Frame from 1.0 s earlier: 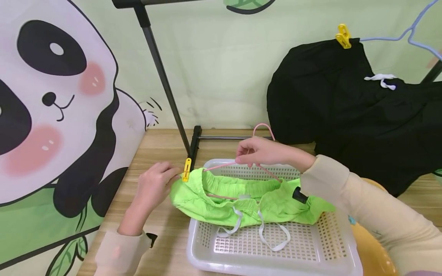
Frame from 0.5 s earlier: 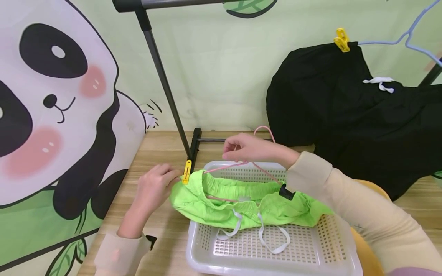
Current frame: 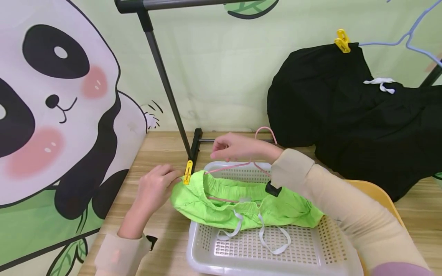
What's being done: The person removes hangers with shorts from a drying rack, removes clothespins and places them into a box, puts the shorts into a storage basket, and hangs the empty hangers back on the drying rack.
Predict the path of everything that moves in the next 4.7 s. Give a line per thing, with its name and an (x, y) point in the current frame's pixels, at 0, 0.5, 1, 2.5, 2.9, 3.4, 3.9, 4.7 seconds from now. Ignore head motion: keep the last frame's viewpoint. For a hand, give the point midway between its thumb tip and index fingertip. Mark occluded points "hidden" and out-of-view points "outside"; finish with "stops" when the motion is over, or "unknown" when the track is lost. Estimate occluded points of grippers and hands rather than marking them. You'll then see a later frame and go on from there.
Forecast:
yellow clothespin: (188, 172) (188, 172) (189, 172) (190, 173) (191, 171) (192, 169) (193, 167) (193, 163)
right hand: (211, 156) (202, 159) (196, 163) (193, 161) (195, 159) (197, 158) (198, 156) (198, 154)

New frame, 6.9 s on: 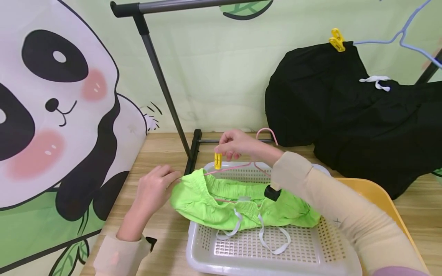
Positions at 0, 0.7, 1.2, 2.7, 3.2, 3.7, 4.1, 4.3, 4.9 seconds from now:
yellow clothespin: (218, 160) (232, 168) (244, 174) (292, 178) (305, 178) (317, 180) (325, 183) (329, 185) (343, 186)
right hand: (216, 149) (229, 154) (239, 158) (282, 163) (293, 163) (304, 165) (312, 168) (316, 171) (329, 172)

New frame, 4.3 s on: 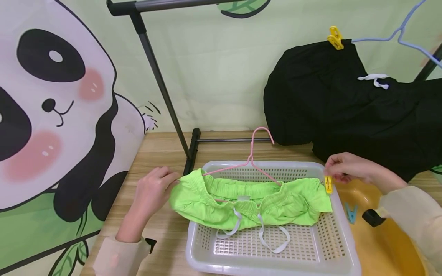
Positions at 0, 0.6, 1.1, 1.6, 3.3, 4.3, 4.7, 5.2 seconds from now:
yellow clothespin: (328, 184) (342, 184) (345, 193) (345, 201) hidden hidden hidden hidden
right hand: (315, 169) (327, 171) (330, 178) (332, 186) (323, 195) (327, 194) (327, 190) (328, 184)

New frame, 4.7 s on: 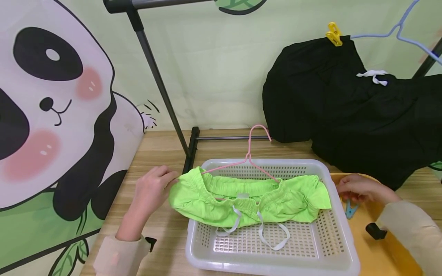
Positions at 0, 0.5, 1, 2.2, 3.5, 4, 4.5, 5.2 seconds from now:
pink wire hanger: (248, 162) (248, 162) (248, 162) (248, 162) (248, 162) (251, 164) (256, 157) (255, 146)
left hand: (180, 175) (180, 174) (180, 174) (180, 174) (180, 173) (179, 172) (179, 166) (172, 158)
right hand: (326, 188) (327, 181) (325, 169) (291, 170) (271, 180) (273, 184) (282, 175) (285, 166)

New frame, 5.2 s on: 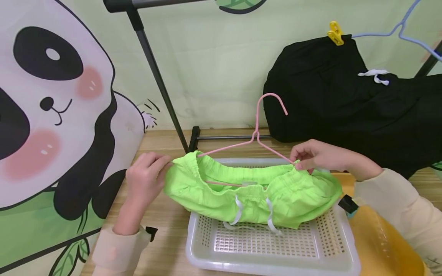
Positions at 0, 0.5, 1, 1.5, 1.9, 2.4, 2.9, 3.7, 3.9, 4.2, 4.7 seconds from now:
pink wire hanger: (256, 146) (256, 142) (266, 147) (270, 153) (269, 155) (266, 156) (266, 155) (263, 158) (262, 158) (258, 158) (253, 160)
neon green shorts: (251, 194) (251, 194) (264, 198) (270, 201) (270, 202) (270, 202) (270, 200) (268, 200) (267, 200) (265, 200) (260, 199)
left hand: (172, 158) (171, 156) (186, 164) (198, 170) (204, 171) (215, 171) (216, 167) (224, 167) (226, 166) (230, 163) (235, 163)
right hand: (285, 166) (289, 164) (300, 166) (303, 171) (302, 172) (299, 172) (300, 171) (296, 172) (295, 173) (292, 172) (289, 172)

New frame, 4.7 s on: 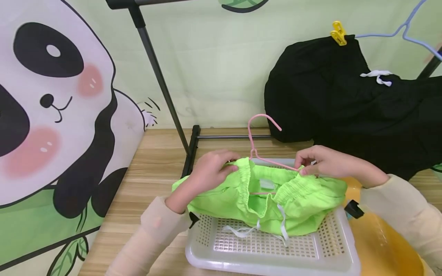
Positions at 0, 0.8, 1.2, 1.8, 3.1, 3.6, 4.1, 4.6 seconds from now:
pink wire hanger: (254, 160) (247, 163) (237, 159) (228, 156) (250, 155) (255, 155) (258, 156) (260, 159)
neon green shorts: (261, 199) (258, 199) (255, 199) (249, 197) stops
left hand: (236, 163) (229, 163) (221, 160) (211, 158) (230, 159) (236, 159) (239, 161) (239, 162)
right hand: (290, 172) (298, 176) (307, 175) (312, 178) (301, 189) (285, 185) (264, 176) (255, 166)

